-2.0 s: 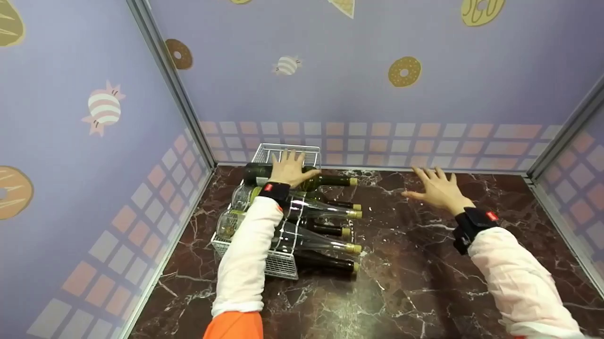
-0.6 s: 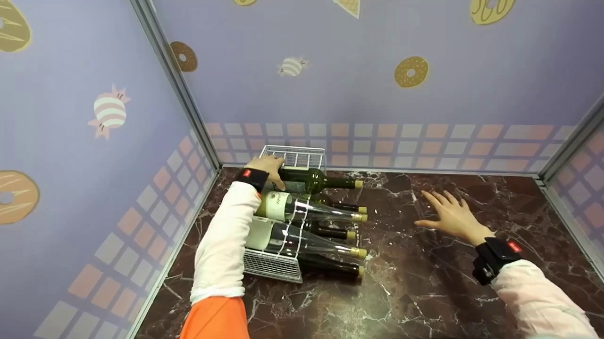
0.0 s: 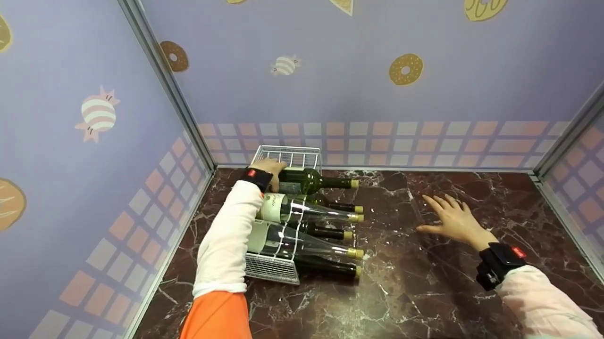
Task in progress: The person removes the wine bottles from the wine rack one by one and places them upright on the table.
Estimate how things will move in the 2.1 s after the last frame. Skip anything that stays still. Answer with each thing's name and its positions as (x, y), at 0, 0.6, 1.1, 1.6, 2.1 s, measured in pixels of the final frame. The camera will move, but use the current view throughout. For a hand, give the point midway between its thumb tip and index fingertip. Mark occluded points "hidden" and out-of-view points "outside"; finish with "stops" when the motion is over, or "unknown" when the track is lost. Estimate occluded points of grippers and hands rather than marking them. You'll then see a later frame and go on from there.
dark green wine bottle: (299, 181) (300, 181) (300, 181) (301, 178) (316, 165)
left hand: (277, 175) (278, 178) (277, 175) (280, 168) (297, 161)

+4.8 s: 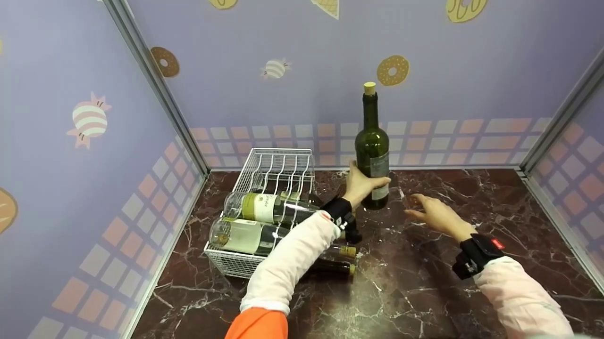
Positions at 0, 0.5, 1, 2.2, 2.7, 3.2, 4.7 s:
dark green wine bottle: (373, 157) (393, 173) (399, 190) (397, 212) (392, 210) (393, 208) (414, 195)
left hand: (373, 167) (392, 183) (398, 199) (395, 223) (390, 222) (392, 220) (393, 214)
right hand: (404, 201) (416, 204) (418, 204) (417, 199) (410, 171) (385, 169) (412, 158)

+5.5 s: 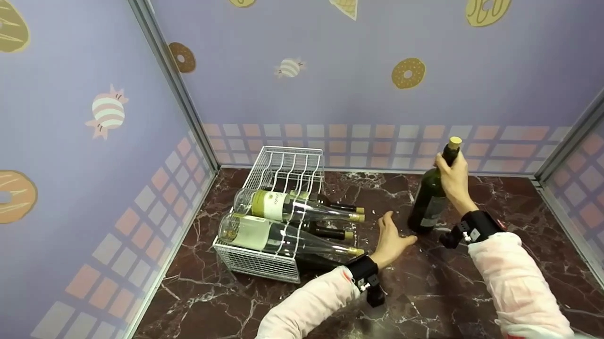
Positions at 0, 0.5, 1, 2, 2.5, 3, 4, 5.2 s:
dark green wine bottle: (432, 194) (435, 187) (436, 181) (435, 179) stops
left hand: (401, 220) (400, 221) (401, 226) (399, 229) (398, 230) (402, 231) (396, 221) (306, 219)
right hand: (436, 151) (440, 145) (440, 138) (441, 136) (444, 120) (388, 174) (389, 211) (390, 213)

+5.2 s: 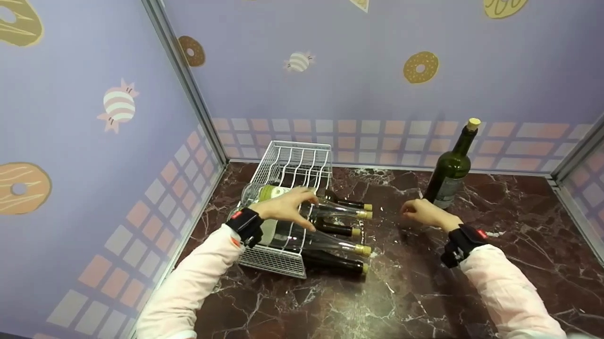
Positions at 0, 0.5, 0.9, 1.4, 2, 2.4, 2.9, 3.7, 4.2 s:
clear wine bottle with pale label: (287, 235) (287, 235) (287, 233) (287, 234) (287, 232) (288, 234) (287, 229) (325, 198) (378, 177)
left hand: (313, 215) (284, 227) (276, 226) (271, 228) (270, 229) (269, 229) (268, 225) (304, 199) (360, 183)

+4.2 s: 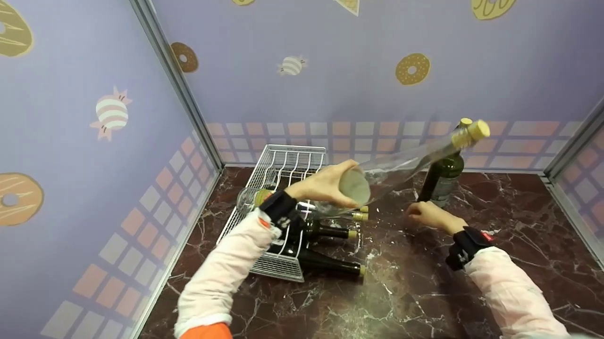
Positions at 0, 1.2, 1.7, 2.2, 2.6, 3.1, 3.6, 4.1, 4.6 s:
clear wine bottle with pale label: (372, 179) (407, 187) (410, 209) (411, 224) (409, 225) (403, 222) (401, 221) (404, 220) (406, 215)
left hand: (355, 185) (401, 203) (406, 224) (407, 234) (404, 235) (399, 231) (398, 230) (400, 230) (402, 226)
right hand: (405, 213) (412, 215) (412, 217) (416, 218) (414, 211) (415, 185) (418, 170) (403, 173) (405, 169)

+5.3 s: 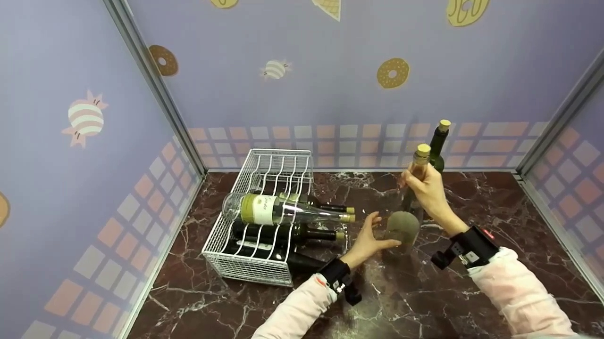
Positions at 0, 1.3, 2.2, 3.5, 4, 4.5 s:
clear wine bottle with pale label: (407, 213) (442, 206) (455, 188) (454, 179) stops
right hand: (401, 171) (446, 164) (463, 144) (462, 131) (461, 131) (478, 118)

